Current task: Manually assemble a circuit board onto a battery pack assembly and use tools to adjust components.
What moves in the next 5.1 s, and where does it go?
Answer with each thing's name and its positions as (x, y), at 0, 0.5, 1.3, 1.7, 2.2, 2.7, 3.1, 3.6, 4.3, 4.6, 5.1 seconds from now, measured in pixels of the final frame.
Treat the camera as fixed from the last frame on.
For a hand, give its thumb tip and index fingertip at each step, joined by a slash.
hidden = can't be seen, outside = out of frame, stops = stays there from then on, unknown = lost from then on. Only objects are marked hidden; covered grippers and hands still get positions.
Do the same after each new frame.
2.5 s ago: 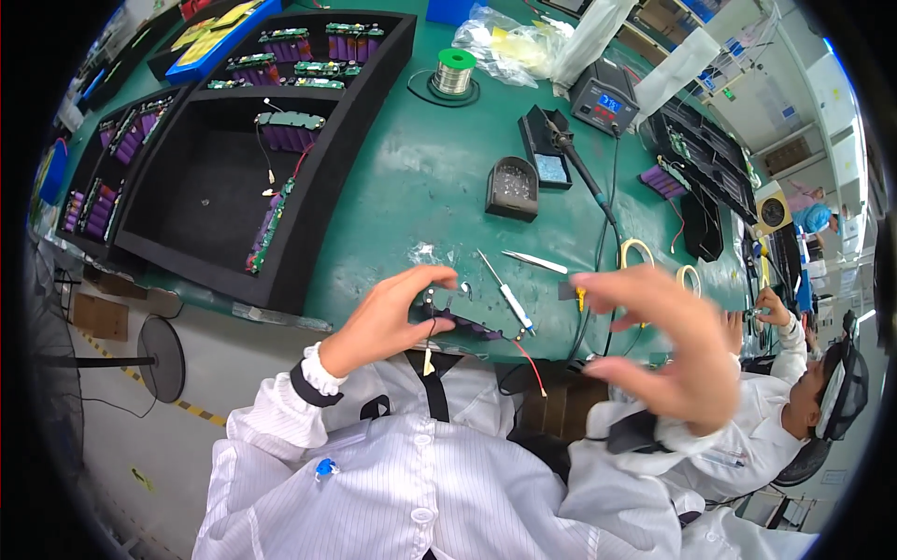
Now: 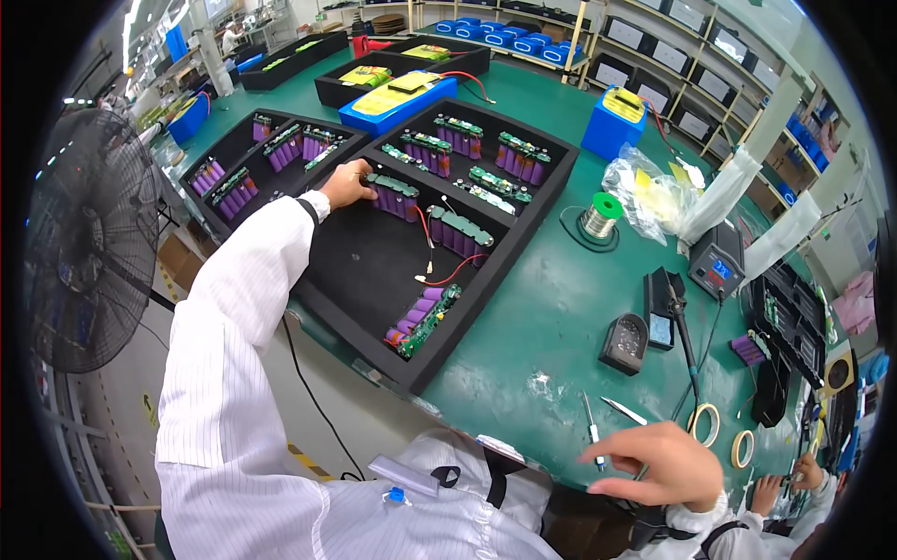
purple battery pack with green circuit board: (423, 319) (423, 319) (423, 319) (433, 317) (424, 311) (439, 277) (552, 405) stops
white-handled screwdriver: (593, 431) (593, 431) (593, 431) (598, 429) (596, 433) (643, 429) (624, 434) (667, 430) (656, 430) (655, 436) (651, 437)
left hand: (371, 194)/(370, 173) (579, 235)/(603, 163) (443, 417)/(457, 400) (404, 332)/(437, 276) (409, 313)/(444, 295) (397, 289)/(399, 242) (532, 414)/(532, 391) (535, 415)/(536, 388) (536, 420)/(538, 381) (532, 423)/(535, 390) (532, 419)/(535, 389)
right hand: (593, 489)/(590, 460) (393, 419)/(378, 385) (429, 451)/(418, 414) (593, 442)/(612, 428) (592, 429)/(601, 428) (643, 425)/(652, 411) (620, 432)/(627, 419) (675, 428)/(679, 416) (649, 425)/(660, 410) (641, 431)/(649, 419) (640, 434)/(648, 422)

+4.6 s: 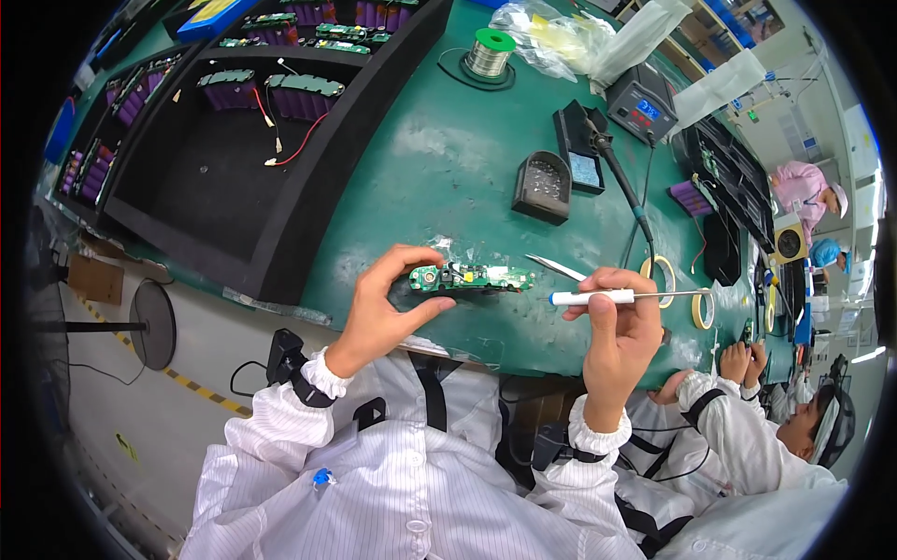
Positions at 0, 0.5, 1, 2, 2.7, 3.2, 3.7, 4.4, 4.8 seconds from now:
purple battery pack with green circuit board: (472, 279) (473, 279) (469, 278) (476, 274) (462, 279) (460, 281) (458, 283) (453, 293) (450, 293)
white-handled screwdriver: (614, 297) (605, 297) (615, 295) (609, 280) (649, 239) (649, 248) (652, 254) stops
left hand: (447, 303)/(439, 260) (445, 299)/(439, 259) (441, 296)/(433, 257) (449, 282)/(454, 270) (432, 285)/(451, 273) (432, 277)/(449, 272) (427, 282)/(440, 280) (418, 301)/(429, 292) (420, 305)/(422, 298)
right hand: (593, 292)/(600, 275) (592, 297)/(599, 279) (596, 290)/(607, 277) (569, 291)/(567, 280) (481, 299)/(503, 262) (480, 302)/(502, 265) (480, 300)/(500, 265) (478, 305)/(497, 271) (475, 305)/(492, 268)

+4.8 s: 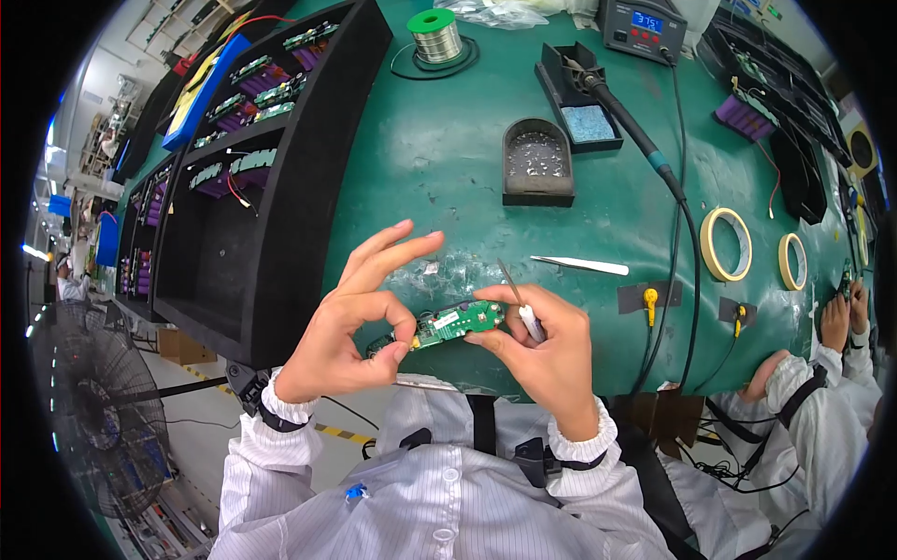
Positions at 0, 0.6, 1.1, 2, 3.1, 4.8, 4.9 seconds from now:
purple battery pack with green circuit board: (437, 329) (446, 314) (450, 307) (459, 308) (462, 299) stops
white-handled screwdriver: (527, 315) (541, 311) (673, 321) (569, 284) (513, 292) (541, 267) (540, 265)
left hand: (397, 352)/(394, 346) (408, 449)/(429, 449) (426, 426)/(433, 428) (442, 338)/(431, 299) (440, 322)/(432, 288) stops
right hand: (470, 337)/(480, 292) (485, 335)/(493, 280) (664, 335)/(646, 300) (551, 264)/(532, 277) (479, 246)/(442, 208) (517, 290)/(534, 273) (521, 291)/(535, 273)

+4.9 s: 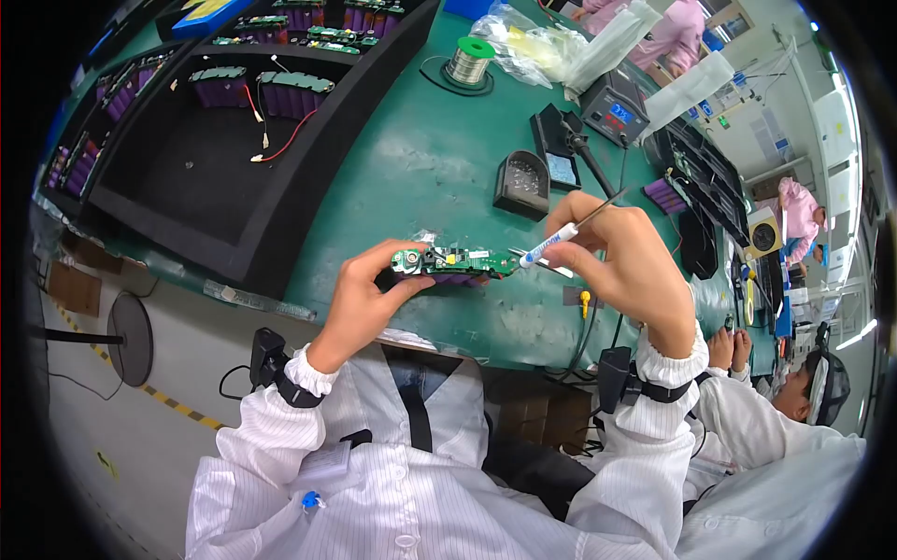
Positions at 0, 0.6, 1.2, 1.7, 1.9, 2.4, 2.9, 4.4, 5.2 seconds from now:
purple battery pack with green circuit board: (454, 263) (451, 265) (452, 269) (459, 254) (457, 256) (455, 257) (474, 276) hidden (473, 276)
white-handled screwdriver: (562, 237) (569, 256) (539, 247) (539, 240) (537, 238) (554, 238) (599, 231) (587, 264) (580, 268)
left hand: (425, 284)/(426, 252) (424, 284)/(423, 254) (491, 280)/(505, 256) (502, 269)/(506, 242) (501, 271)/(504, 238) (492, 270)/(503, 251) (495, 267)/(498, 259) (492, 270)/(496, 257) (491, 271)/(504, 263)
right hand: (547, 251)/(553, 243) (552, 269)/(545, 243) (540, 266)/(526, 246) (535, 262)/(539, 240) (536, 257)/(541, 235) (542, 255)/(545, 223) (590, 240)/(592, 212) (576, 265)/(576, 246) (569, 269)/(567, 253)

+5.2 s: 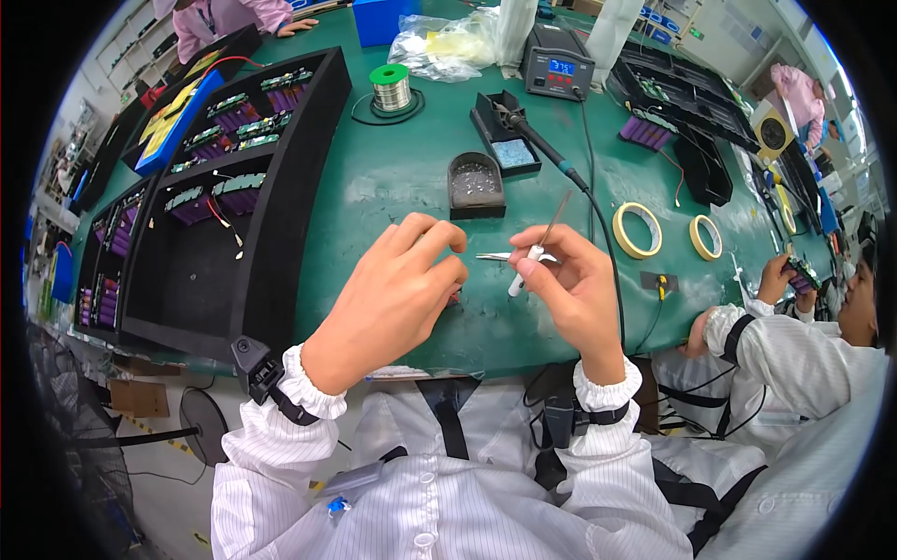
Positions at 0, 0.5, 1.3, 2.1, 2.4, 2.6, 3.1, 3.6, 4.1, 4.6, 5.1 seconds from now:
purple battery pack with green circuit board: (451, 294) (433, 295) (433, 295) (433, 295) (433, 295) (433, 295) (433, 295) (433, 295) (433, 295) (433, 295) (453, 317)
white-handled screwdriver: (534, 256) (532, 253) (521, 246) (519, 249) (521, 250) (523, 252) (545, 253) (547, 189) (522, 206) (497, 223) (509, 216)
left hand: (444, 291)/(450, 280) (455, 284)/(453, 265) (437, 287)/(440, 275) (452, 273)/(439, 271) (459, 276)/(442, 273) (458, 273)/(442, 271) (443, 249)/(421, 268) (354, 270)/(346, 267) (366, 280)/(362, 264) (419, 341)/(387, 270) (428, 338)/(415, 302)
right hand: (521, 262)/(515, 245) (521, 260)/(514, 239) (513, 253)/(505, 239) (506, 257)/(497, 241) (508, 257)/(499, 241) (509, 259)/(500, 244) (539, 253)/(526, 234) (542, 181)/(523, 235) unknown

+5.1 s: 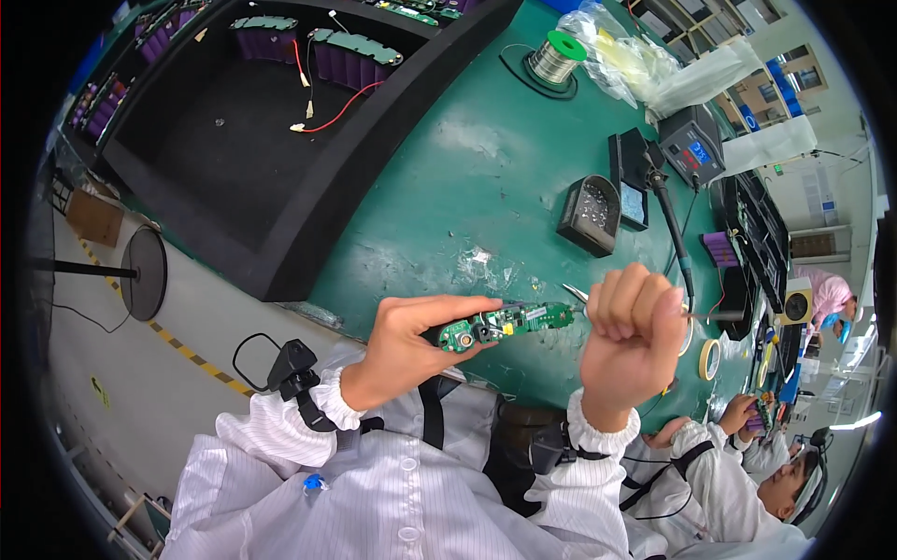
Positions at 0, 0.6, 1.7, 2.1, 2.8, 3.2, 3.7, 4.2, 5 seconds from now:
purple battery pack with green circuit board: (505, 323) (504, 328) (499, 322) (503, 312) (495, 305) (492, 298) (516, 327) (511, 340) (511, 340)
white-handled screwdriver: (680, 315) (675, 327) (629, 307) (638, 305) (634, 296) (622, 294) (621, 284) stops
left hand: (484, 341)/(498, 303) (475, 347)/(498, 305) (474, 337)/(496, 299) (478, 334)/(497, 295) (478, 324)/(489, 287) (472, 318)/(481, 280) (516, 336)/(531, 250) (572, 303)/(568, 274) (604, 325)/(605, 283)
right hand: (680, 291)/(640, 333) (671, 312)/(624, 335) (628, 292)/(591, 279) (606, 301)/(607, 302) (595, 309)/(596, 303) (590, 322)/(581, 310) (592, 313)/(582, 286) (590, 323)/(588, 292) (618, 294)/(618, 276)

